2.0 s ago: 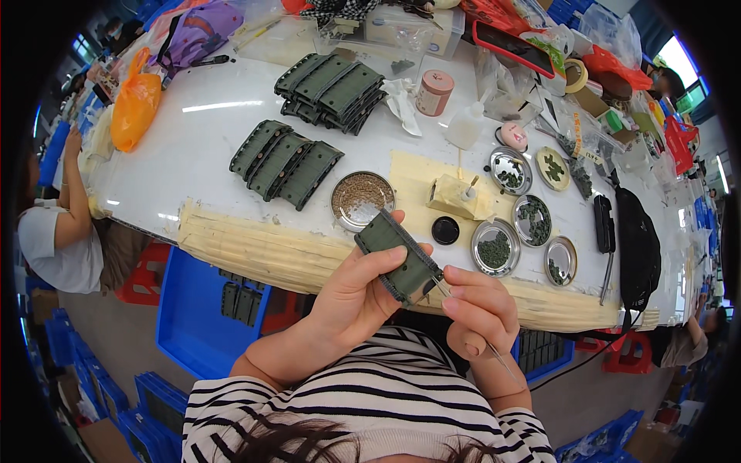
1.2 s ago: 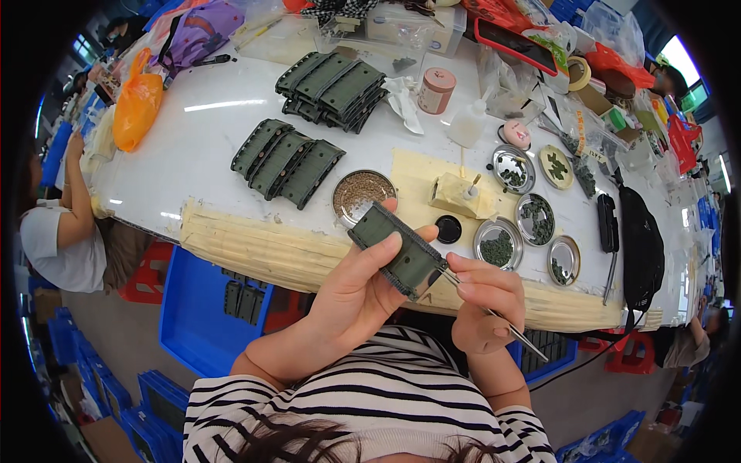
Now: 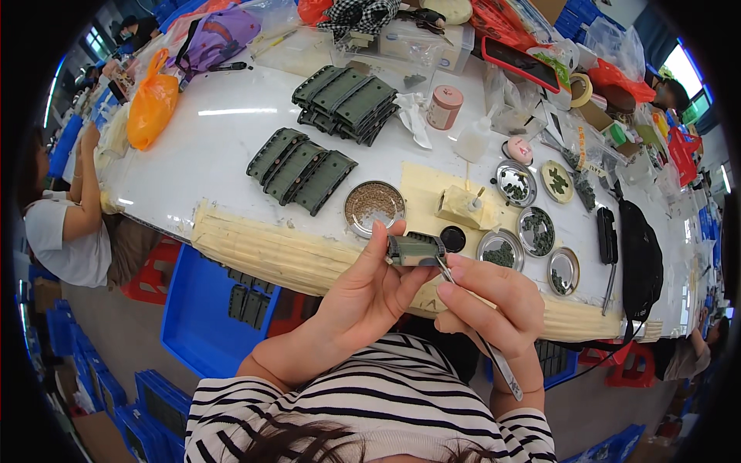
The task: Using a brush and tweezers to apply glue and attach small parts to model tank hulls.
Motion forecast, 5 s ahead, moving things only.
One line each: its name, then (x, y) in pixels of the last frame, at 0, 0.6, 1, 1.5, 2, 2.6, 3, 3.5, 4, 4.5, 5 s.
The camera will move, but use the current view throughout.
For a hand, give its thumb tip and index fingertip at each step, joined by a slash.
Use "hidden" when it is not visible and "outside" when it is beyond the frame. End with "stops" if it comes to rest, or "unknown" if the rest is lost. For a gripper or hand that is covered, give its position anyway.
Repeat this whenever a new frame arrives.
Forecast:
green model tank hull: (415, 250) (362, 224) (321, 221) (327, 223) (331, 222) (371, 243) (410, 266) (421, 277) (419, 277) (387, 235) (377, 237)
metal tweezers: (480, 330) (509, 298) (429, 246) (462, 254) (431, 194) (473, 237) (491, 265) (494, 291) (493, 286) (518, 265) (502, 264)
metal dish of small brown parts: (375, 208) (375, 208) (372, 206) (386, 244) (385, 233) stops
left hand: (367, 225)/(405, 224) (334, 221)/(344, 180) (312, 211)/(317, 188) (321, 212)/(325, 193) (332, 217)/(317, 181) (367, 229)/(384, 244) (401, 238)/(411, 267) (411, 240)/(417, 275) (413, 240)/(422, 275) (393, 245)/(382, 184) (374, 232)/(376, 199)
right hand: (428, 317)/(444, 287) (467, 277)/(468, 258) (397, 242)/(401, 233) (428, 249)/(429, 246) (406, 194)/(418, 203) (433, 225)/(418, 230) (443, 260)/(435, 254) (439, 293)/(446, 263) (443, 287)/(444, 264) (492, 250)/(485, 245) (472, 248)/(472, 240)

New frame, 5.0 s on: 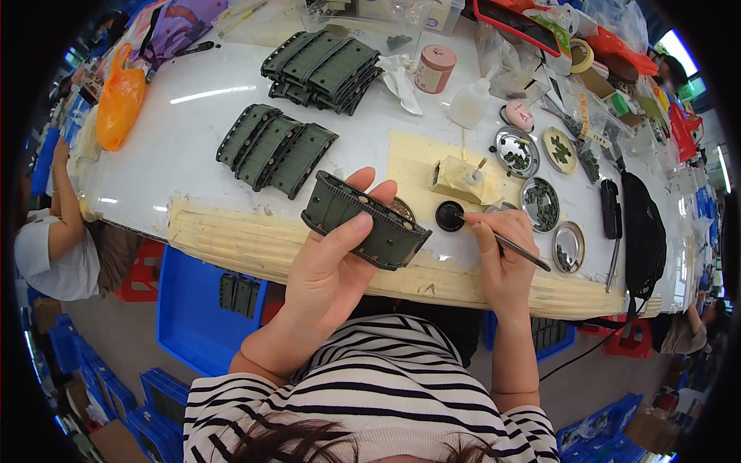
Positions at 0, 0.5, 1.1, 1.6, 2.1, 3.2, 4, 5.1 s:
green model tank hull: (366, 221) (361, 216) (387, 222) (386, 221) (386, 221) (422, 222) (403, 218) (402, 216)
metal tweezers: (507, 243) (503, 247) (507, 295) (503, 293) (500, 293) (490, 369) (474, 337) (474, 331)
left hand: (361, 216)/(362, 177) (335, 205)/(362, 177) (372, 208)/(390, 186) (372, 209)/(387, 184) (373, 212)/(386, 185) (360, 187)/(427, 187) (379, 209)/(382, 147) (378, 208)/(377, 148)
right hand: (474, 225)/(473, 216) (470, 228)/(471, 220) (477, 289)/(453, 264) (474, 284)/(451, 259) (469, 285)/(450, 259) (422, 368)/(446, 327) (425, 348)/(441, 297) (426, 336)/(436, 292)

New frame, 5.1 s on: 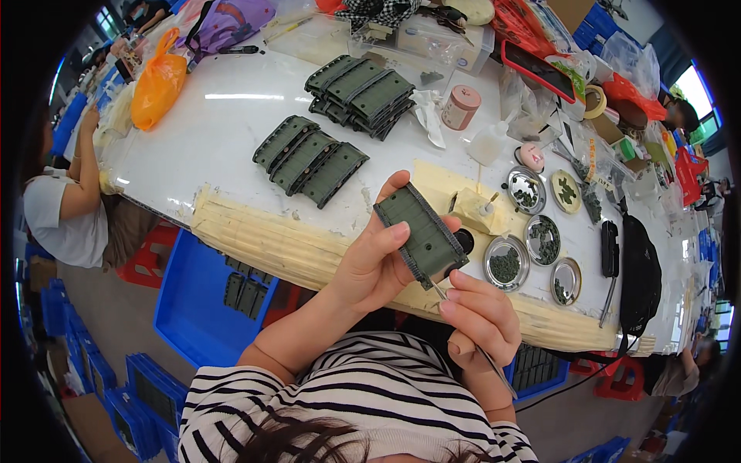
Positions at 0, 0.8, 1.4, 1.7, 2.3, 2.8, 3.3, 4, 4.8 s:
green model tank hull: (420, 235) hidden hidden (422, 236) (427, 239) (433, 228) (433, 228) (437, 237) (425, 250)
metal tweezers: (475, 339) (473, 337) (471, 338) (471, 339) (490, 355) (502, 332) (496, 320) (532, 298) (495, 320)
right hand: (432, 341)/(444, 302) (437, 332)/(444, 300) (435, 333)/(443, 300) (432, 340)/(443, 302) (446, 366)/(459, 319) (451, 330)/(477, 282) (445, 304)/(466, 264) (501, 275)/(503, 253) (435, 318)/(485, 299)

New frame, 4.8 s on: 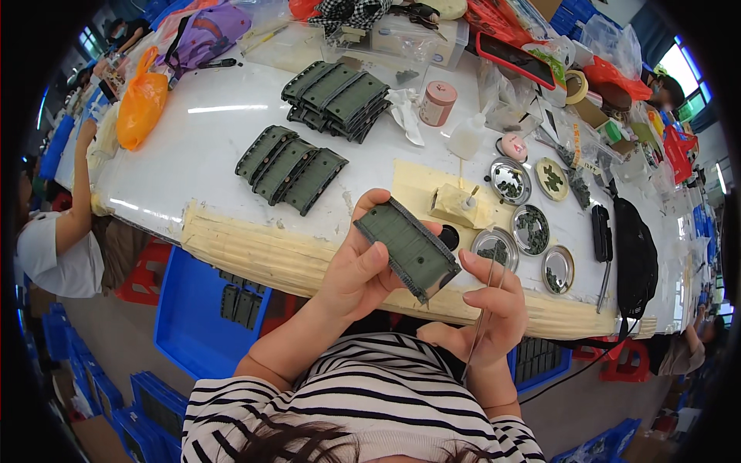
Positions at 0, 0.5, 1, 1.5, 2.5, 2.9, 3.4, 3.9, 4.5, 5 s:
green model tank hull: (406, 249) (449, 299) (419, 268) (422, 267) (403, 299) (406, 285) (411, 283) (421, 273) (434, 280) (428, 272)
metal tweezers: (483, 315) (522, 308) (500, 228) (529, 257) (503, 234) (563, 249) (558, 242) (567, 276) (515, 305) (529, 305)
small glue brush: (472, 194) (472, 194) (471, 200) (487, 220) (473, 199) stops
left hand: (381, 246)/(386, 192) (420, 317)/(449, 273) (385, 247)/(441, 253) (390, 249)/(447, 253) (406, 334)/(432, 262) (415, 297)/(421, 253) (417, 280)/(427, 246) (431, 284)/(437, 280) (430, 257)/(443, 283) (435, 264)/(438, 222)
right hand: (422, 316)/(471, 294) (466, 304)/(502, 282) (478, 193)/(487, 190) (489, 219)/(500, 209) (484, 194)/(496, 188) (555, 221)/(553, 213) (539, 229)/(537, 228) (532, 255)/(529, 246) (463, 303)/(467, 277) (486, 304)/(485, 273)

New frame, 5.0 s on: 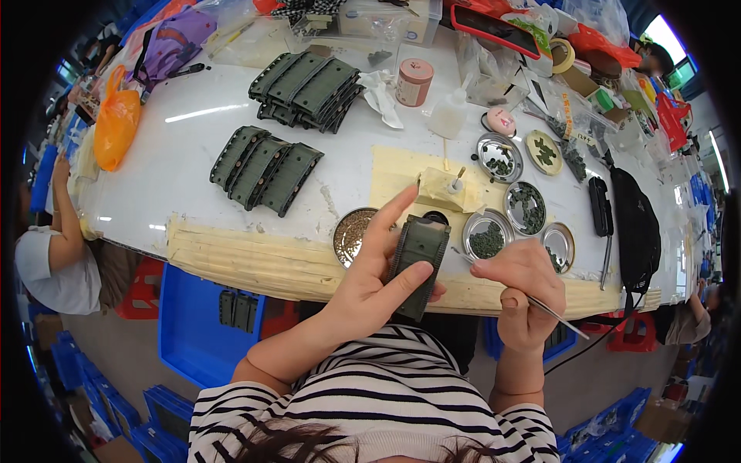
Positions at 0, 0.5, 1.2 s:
metal tweezers: (528, 297) (487, 320) (508, 323)
left hand: (422, 257)/(423, 211) (420, 278)/(421, 234) (416, 276)/(419, 236)
right hand: (480, 299)/(477, 265) (443, 309)/(453, 273) (457, 314)/(468, 277)

